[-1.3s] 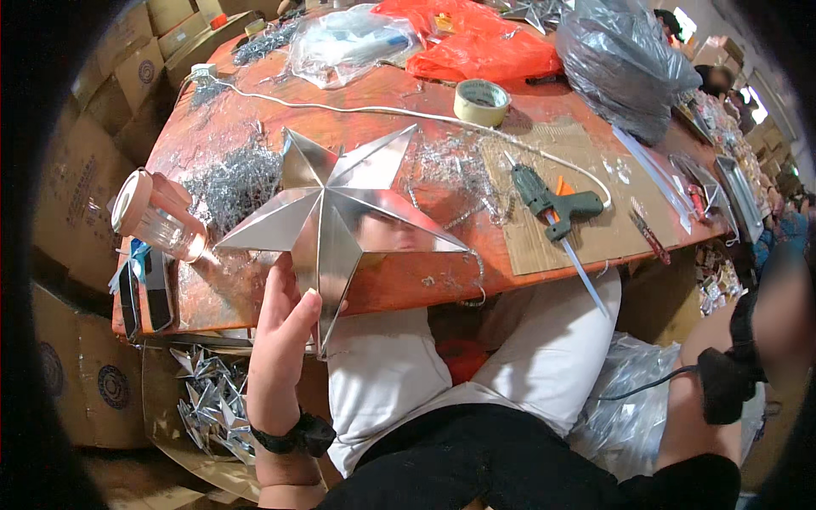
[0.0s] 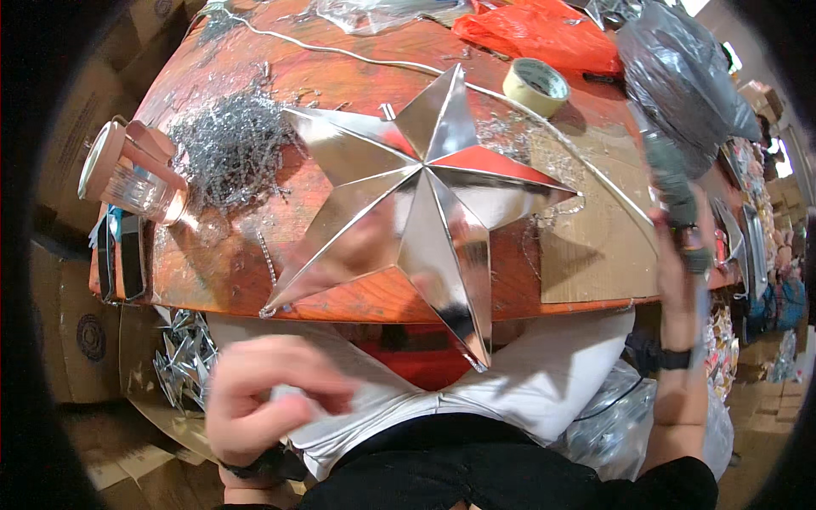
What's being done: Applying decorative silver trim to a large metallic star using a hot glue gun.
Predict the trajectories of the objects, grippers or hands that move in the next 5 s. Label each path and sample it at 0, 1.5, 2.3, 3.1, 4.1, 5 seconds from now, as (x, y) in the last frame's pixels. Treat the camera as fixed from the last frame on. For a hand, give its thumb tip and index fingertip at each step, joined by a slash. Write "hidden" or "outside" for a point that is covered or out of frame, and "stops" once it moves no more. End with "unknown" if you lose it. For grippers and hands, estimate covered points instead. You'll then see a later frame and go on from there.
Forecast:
large silver star with beaded trim: (418, 189) (418, 189) (418, 189) (423, 206) (429, 203) (429, 203)
dark green hot glue gun: (678, 204) (574, 290) (587, 372) (552, 252) (556, 353) (643, 208)
left hand: (302, 398)/(332, 369) (194, 236)/(219, 237) (200, 260)/(214, 218) (400, 415)/(396, 354) (206, 264)/(190, 239) (288, 229)/(275, 139)
right hand: (655, 215)/(661, 181) (589, 279)/(596, 274) (608, 339)/(620, 341) (524, 329)/(577, 238) (575, 332)/(592, 324) (642, 249)/(661, 209)

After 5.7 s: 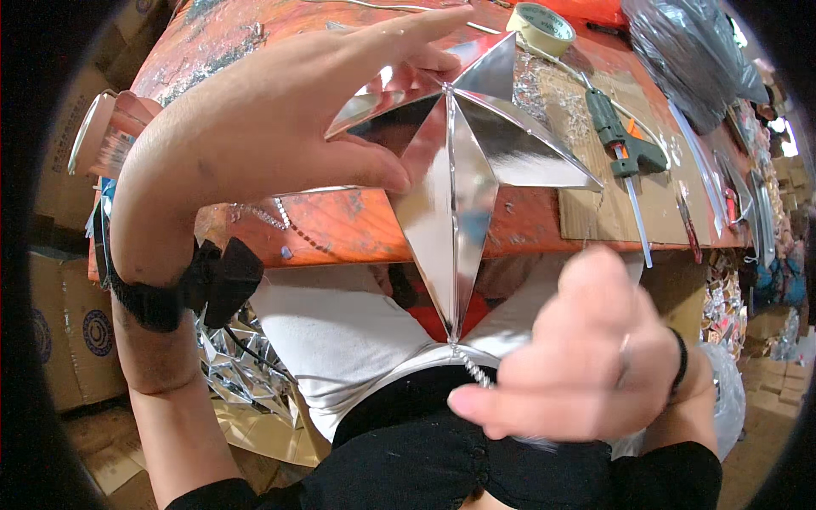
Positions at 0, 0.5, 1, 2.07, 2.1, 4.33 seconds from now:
left hand: (426, 177)/(450, 12) (407, 143)/(440, 39) (446, 171)/(467, 65) (447, 156)/(441, 58) (446, 156)/(439, 57) (252, 98)/(298, 35)
right hand: (498, 405)/(472, 406) (498, 149)/(494, 130) (477, 123)/(466, 95) (594, 81)/(543, 33) (608, 76)/(558, 26) (511, 131)/(495, 112)

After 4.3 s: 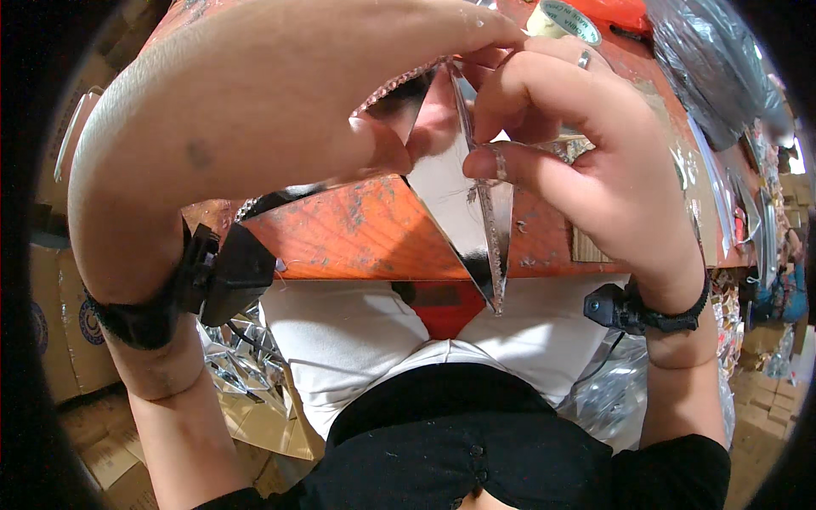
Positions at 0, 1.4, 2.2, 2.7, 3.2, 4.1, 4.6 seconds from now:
large silver star with beaded trim: (446, 115) (427, 114) (424, 119) (420, 115) (424, 117) (418, 95) (415, 95)
left hand: (211, 98)/(265, 21) (455, 157)/(466, 56) (425, 219)/outside (412, 189)/outside (433, 233)/outside (364, 73)/(375, 39) (379, 55)/(390, 35)
right hand: (527, 151)/(512, 128) (507, 70)/(473, 36) (534, 112)/(458, 70) (532, 87)/(464, 33) (471, 43)/(433, 2) (626, 128)/(631, 87) (567, 127)/(595, 68)

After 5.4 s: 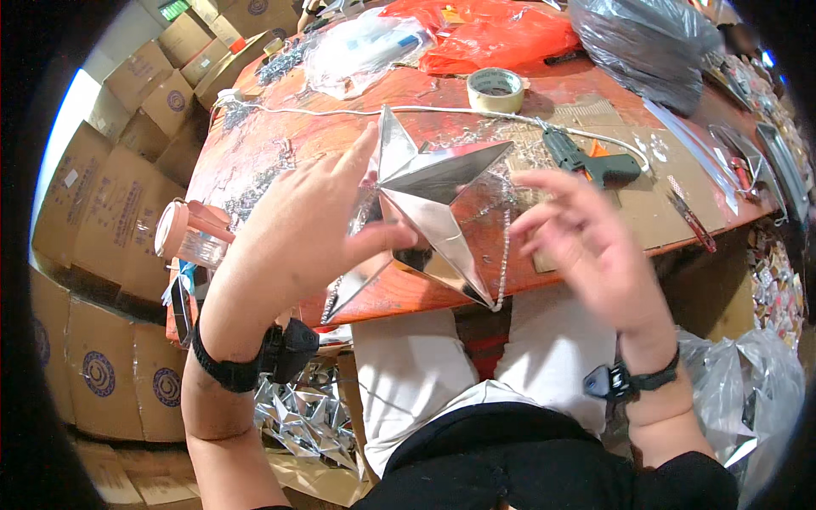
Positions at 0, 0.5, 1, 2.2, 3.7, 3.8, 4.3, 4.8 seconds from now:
dark green hot glue gun: (584, 162) (584, 163) (524, 210) (507, 219) (575, 312) (578, 294) (500, 173) (504, 173)
left hand: (399, 222)/(375, 123) (373, 235)/(391, 114) (372, 244)/(384, 124) (371, 236)/(384, 137) (356, 213)/(388, 125) (345, 201)/(381, 118) (382, 241)/(378, 123) (378, 244)/(371, 134)
right hand: (555, 231)/(535, 180) (621, 177)/(596, 143) (533, 295)/(533, 186) (528, 306)/(527, 190) (573, 293)/(591, 288) (575, 287)/(590, 272) (514, 258)/(524, 156) (512, 255)/(534, 156)

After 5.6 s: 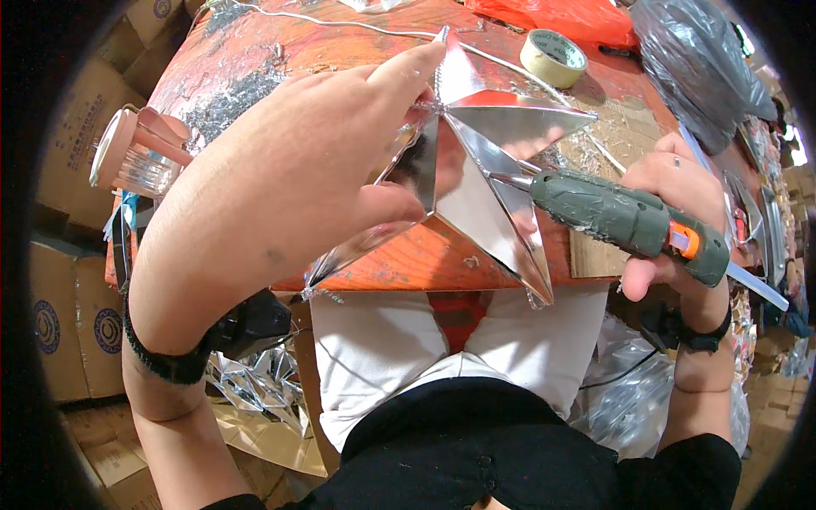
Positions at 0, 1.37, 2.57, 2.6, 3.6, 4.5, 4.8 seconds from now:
dark green hot glue gun: (622, 219) (652, 322) (633, 140) (634, 142) (669, 166) (689, 182) (685, 191)
left hand: (393, 202)/(426, 53) (385, 187)/(425, 64) (379, 183)/(448, 50) (379, 186)/(449, 52) (380, 195)/(450, 54) (391, 205)/(446, 54) (387, 203)/(441, 57)
right hand: (617, 322)/(639, 193) (651, 408)/(671, 289) (627, 232)/(643, 139) (628, 233)/(644, 141) (670, 222)/(669, 160) (700, 225)/(684, 196) (697, 230)/(685, 196)

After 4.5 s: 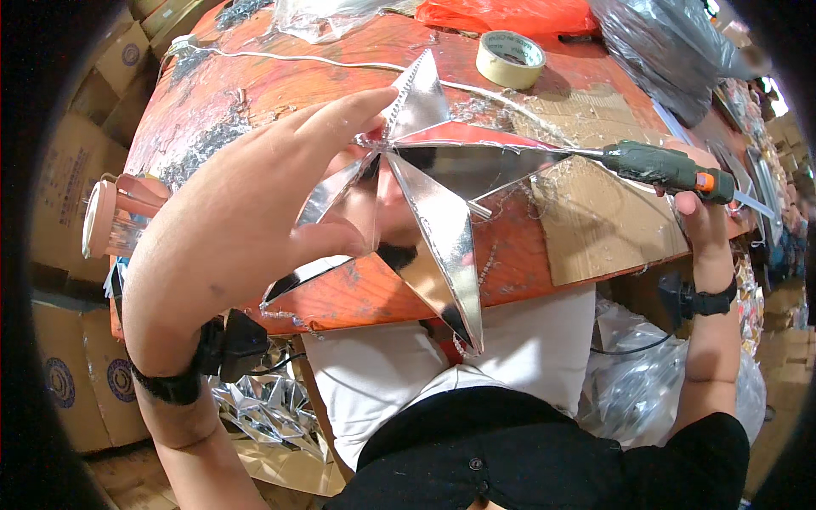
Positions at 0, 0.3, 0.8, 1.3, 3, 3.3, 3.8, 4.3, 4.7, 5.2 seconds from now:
dark green hot glue gun: (663, 168) (662, 177) (602, 190) stops
left hand: (356, 248)/(383, 89) (351, 247)/(379, 93) (342, 237)/(373, 94) (334, 226)/(390, 90) (358, 235)/(382, 95) (353, 237)/(383, 95) (392, 250)/(411, 81) (359, 236)/(382, 82) (357, 243)/(380, 86) (354, 225)/(385, 80)
right hand: (680, 213)/(663, 179) (679, 217)/(665, 179) (648, 208)/(644, 157) (481, 333)/(428, 421) (433, 187)/(407, 155) (434, 185)/(402, 160) (427, 127)/(403, 100) (428, 129)/(411, 102) (446, 153)/(440, 128) (472, 345)/(446, 282)

